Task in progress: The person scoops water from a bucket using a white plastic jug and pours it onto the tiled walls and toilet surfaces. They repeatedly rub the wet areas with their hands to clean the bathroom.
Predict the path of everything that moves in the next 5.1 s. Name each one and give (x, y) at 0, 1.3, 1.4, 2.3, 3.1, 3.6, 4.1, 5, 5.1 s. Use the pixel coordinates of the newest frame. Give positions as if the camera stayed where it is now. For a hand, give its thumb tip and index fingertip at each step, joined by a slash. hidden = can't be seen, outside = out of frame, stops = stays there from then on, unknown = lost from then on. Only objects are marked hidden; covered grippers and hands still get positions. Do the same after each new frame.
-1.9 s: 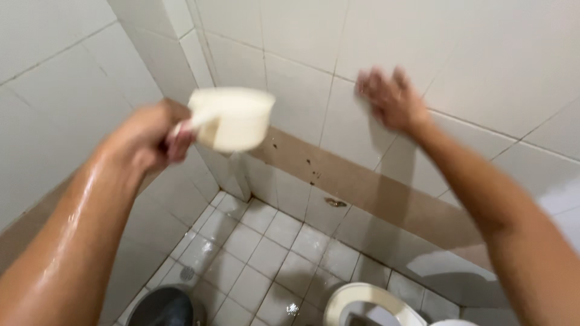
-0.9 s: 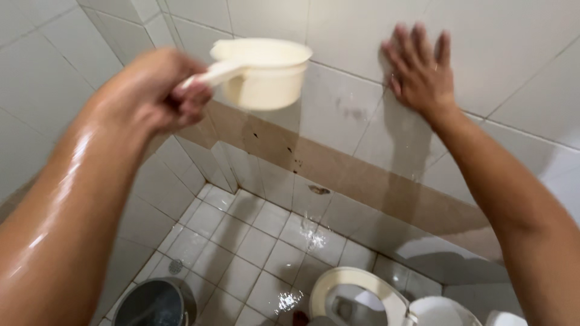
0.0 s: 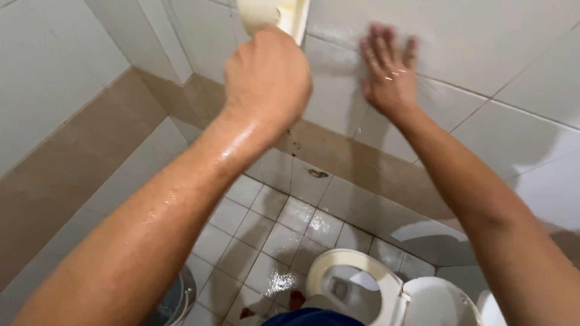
white plastic water dipper jug: (274, 14) (98, 323) (96, 325) outside (72, 322) stops
left hand: (284, 61)/(272, 59) outside outside outside outside stops
right hand: (365, 82)/(364, 43) (137, 222)/(118, 198) (116, 229)/(97, 205) (105, 232)/(88, 208) (114, 230)/(97, 206) (115, 229)/(98, 205) (120, 228)/(105, 204) stops

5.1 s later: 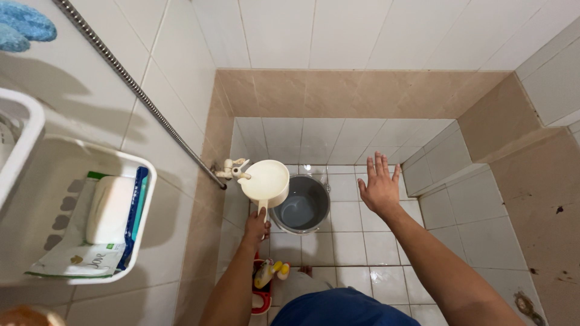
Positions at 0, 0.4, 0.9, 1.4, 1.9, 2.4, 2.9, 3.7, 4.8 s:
white plastic water dipper jug: (266, 183) (265, 184) (265, 185) (265, 186) (267, 185) (272, 186) (314, 177) (521, 88) outside
left hand: (264, 208)/(267, 213) (263, 210)/(266, 216) (264, 210)/(267, 216) (264, 211)/(266, 217) (265, 211)/(267, 218) (271, 213)/(271, 219) (310, 202)/(309, 207) (512, 113)/(503, 119) outside
right hand: (360, 180)/(371, 157) (362, 180)/(372, 157) (363, 181)/(373, 158) (363, 180)/(373, 157) (365, 181)/(374, 156) (366, 181)/(376, 156) (405, 173)/(414, 149) (575, 112)/outside outside

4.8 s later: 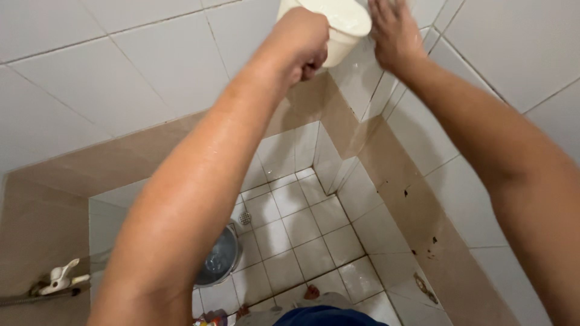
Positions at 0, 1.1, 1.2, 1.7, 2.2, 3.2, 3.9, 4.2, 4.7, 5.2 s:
white plastic water dipper jug: (333, 25) outside outside outside (301, 76) (297, 167) (463, 260) (414, 281) (461, 276) (445, 271)
left hand: (318, 36)/(321, 38) outside outside (276, 41)/(282, 42) (273, 78)/(280, 80) (277, 162)/(284, 160) (437, 237)/(441, 245) (386, 256)/(393, 261) (456, 324)/(443, 322) (413, 321)/(411, 306)

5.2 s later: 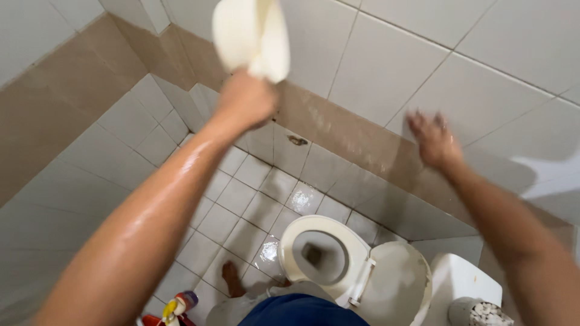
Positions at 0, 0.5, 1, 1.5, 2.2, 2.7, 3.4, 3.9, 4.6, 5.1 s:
white plastic water dipper jug: (251, 36) (106, 232) (43, 281) (51, 262) (51, 262) (50, 263) (38, 260) (32, 263) (35, 264) (44, 265)
left hand: (266, 94)/(265, 90) (108, 247)/(117, 254) (50, 299)/(69, 300) (68, 277)/(86, 279) (73, 280)/(89, 279) (71, 284)/(88, 282) (59, 281)/(76, 282) (51, 284)/(69, 285) (54, 284)/(73, 286) (62, 284)/(79, 288)
right hand: (425, 142)/(412, 119) (375, 165)/(382, 162) (192, 136)/(187, 112) (115, 189)/(109, 170) (123, 183)/(116, 163) (114, 187)/(98, 166) (102, 187)/(86, 165) (109, 185)/(95, 162) (108, 179)/(95, 157) (110, 177)/(98, 154)

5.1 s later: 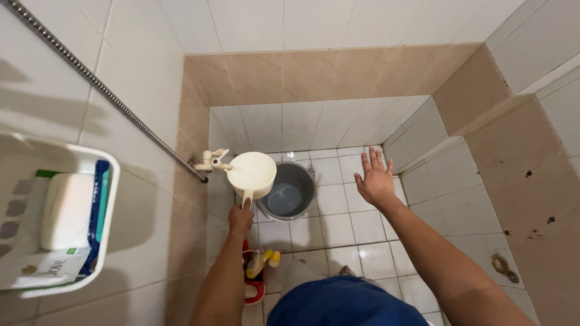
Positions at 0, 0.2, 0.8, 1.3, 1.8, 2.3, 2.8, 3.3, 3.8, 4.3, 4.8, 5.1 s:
white plastic water dipper jug: (252, 175) (252, 176) (259, 172) (269, 168) (273, 173) (298, 154) (356, 42) (312, 160) (342, 74) (297, 205) (293, 152) (311, 124)
left hand: (249, 197)/(251, 210) (248, 198)/(251, 210) (258, 196)/(262, 206) (275, 190)/(281, 199) (283, 194)/(288, 202) (306, 171)/(309, 178) (345, 67)/(348, 71) (320, 170)/(326, 178) (341, 98)/(344, 103) (311, 222)/(311, 220) (319, 156)/(313, 161) (307, 149)/(315, 149)
right hand: (357, 174)/(365, 153) (357, 174)/(365, 152) (372, 158)/(377, 136) (406, 137)/(408, 114) (393, 111)/(392, 88) (369, 86)/(356, 68) (354, 53)/(338, 45) (365, 87)/(353, 82) (335, 68)/(317, 62) (353, 86)/(337, 86) (341, 84)/(325, 80) (340, 74)/(321, 71)

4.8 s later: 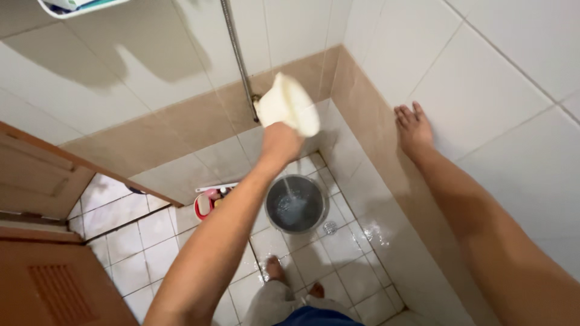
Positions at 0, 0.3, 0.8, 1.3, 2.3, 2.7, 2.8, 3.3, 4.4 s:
white plastic water dipper jug: (288, 106) (320, 103) (251, 106) (339, 25) (282, 123) (281, 116) (282, 117) (283, 115) (283, 121)
left hand: (299, 133)/(293, 132) (295, 114)/(298, 120) (268, 139)/(265, 140) (330, 92)/(323, 86) (285, 141)/(291, 150) (285, 137)/(290, 145) (285, 137)/(291, 145) (287, 136)/(291, 144) (286, 142)/(291, 150)
right hand: (402, 132)/(397, 116) (408, 121)/(398, 102) (401, 111)/(391, 93) (378, 89)/(374, 78) (326, 88)/(331, 92) (335, 92)/(337, 94) (337, 96)/(336, 90) (339, 108)/(338, 85) (332, 103)/(328, 80)

